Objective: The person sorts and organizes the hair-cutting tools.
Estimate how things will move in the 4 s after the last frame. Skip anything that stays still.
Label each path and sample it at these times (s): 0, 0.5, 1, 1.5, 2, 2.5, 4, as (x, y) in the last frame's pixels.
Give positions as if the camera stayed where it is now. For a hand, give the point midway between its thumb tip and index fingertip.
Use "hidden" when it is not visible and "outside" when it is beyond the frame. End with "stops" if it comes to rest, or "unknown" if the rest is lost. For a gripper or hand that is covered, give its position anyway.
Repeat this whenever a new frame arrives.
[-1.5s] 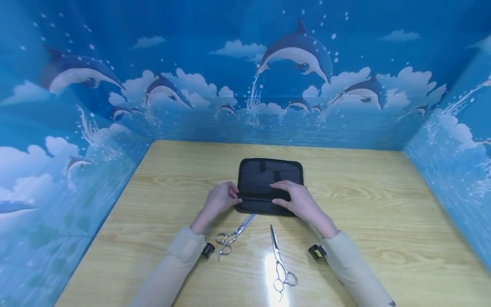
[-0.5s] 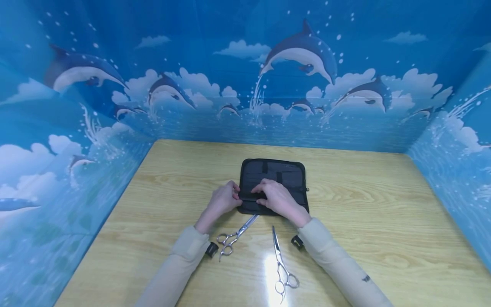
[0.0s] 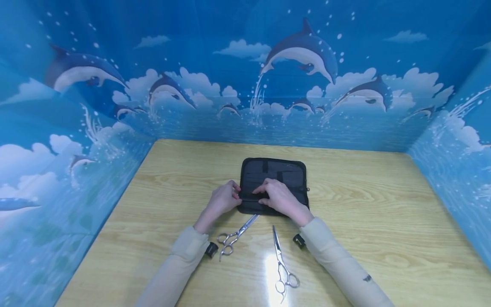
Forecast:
left hand: (240, 197) (241, 197) (241, 195) (239, 190) (242, 214) (244, 228) (240, 228)
right hand: (255, 198) (257, 198) (259, 197) (289, 188) (298, 196) stops

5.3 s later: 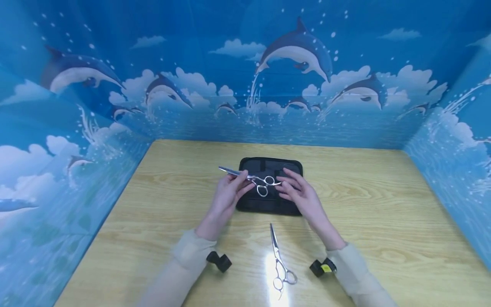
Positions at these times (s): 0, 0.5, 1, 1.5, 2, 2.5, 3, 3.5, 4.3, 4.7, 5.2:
silver thinning shears: (252, 179) (259, 182) (261, 184) (265, 180) (286, 163) (301, 166) (308, 173) (308, 177) (302, 177) (297, 177) (292, 177)
left hand: (246, 173) (254, 177) (257, 178) (260, 176) (248, 166) (240, 176) (240, 182) stops
right hand: (283, 176) (277, 183) (279, 185) (282, 182) (302, 166) (316, 167) (322, 171) (321, 175) (313, 175) stops

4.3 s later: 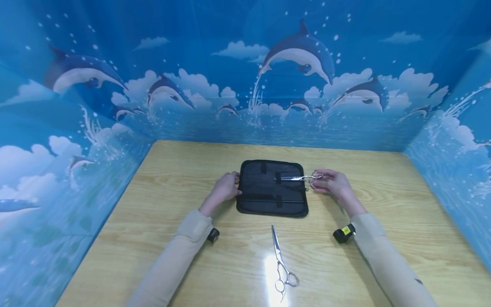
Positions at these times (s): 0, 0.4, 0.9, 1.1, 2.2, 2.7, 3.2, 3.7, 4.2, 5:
silver thinning shears: (303, 178) (299, 178) (294, 178) (292, 178) (284, 178) (278, 178) (278, 178) stops
right hand: (314, 177) (315, 177) (312, 178) (311, 177) (304, 177) (298, 178) (295, 178) (293, 179) stops

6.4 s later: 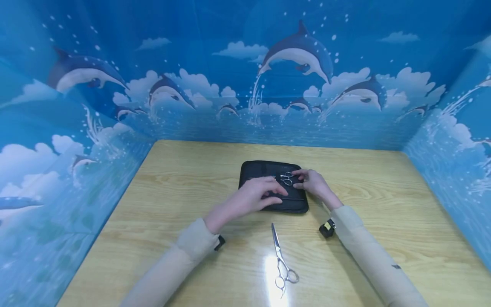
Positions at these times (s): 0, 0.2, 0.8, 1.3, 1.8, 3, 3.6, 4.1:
silver curved hair-cutting scissors: (279, 257) (279, 257) (280, 257) (281, 256) (279, 258) (279, 222) (273, 196) (259, 180)
left hand: (283, 198) (290, 225) (285, 263) (280, 262) (280, 262) (285, 227) (273, 199) (263, 177)
right hand: (293, 179) (295, 180) (298, 183) (298, 183) (298, 183) (299, 183) (298, 174) (268, 186)

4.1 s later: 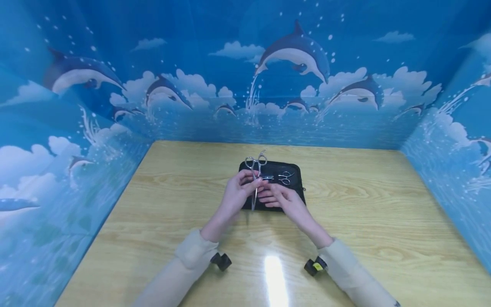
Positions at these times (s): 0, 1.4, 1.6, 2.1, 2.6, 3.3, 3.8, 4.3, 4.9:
silver curved hair-cutting scissors: (256, 180) (259, 183) (260, 186) (263, 192) (261, 192) (264, 182) (265, 174) (246, 162) (235, 164)
left hand: (261, 177) (263, 177) (260, 177) (248, 181) (249, 187) (249, 175) (248, 168) (230, 159) (220, 159)
right hand: (265, 185) (263, 201) (268, 197) (279, 192) (277, 191) (277, 180) (278, 172) (296, 164) (299, 172)

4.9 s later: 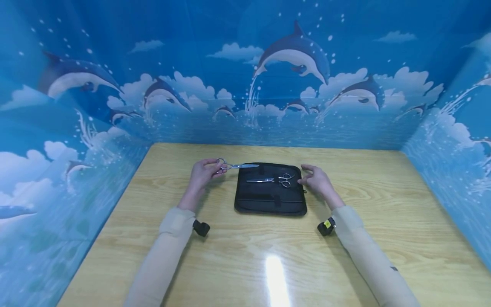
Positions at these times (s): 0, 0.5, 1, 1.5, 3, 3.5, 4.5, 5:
silver curved hair-cutting scissors: (234, 166) (235, 169) (235, 167) (236, 168) (251, 171) (254, 170) (257, 170) (261, 170)
left hand: (219, 162) (220, 164) (220, 164) (220, 165) (233, 170) (234, 171) (236, 172) (241, 172)

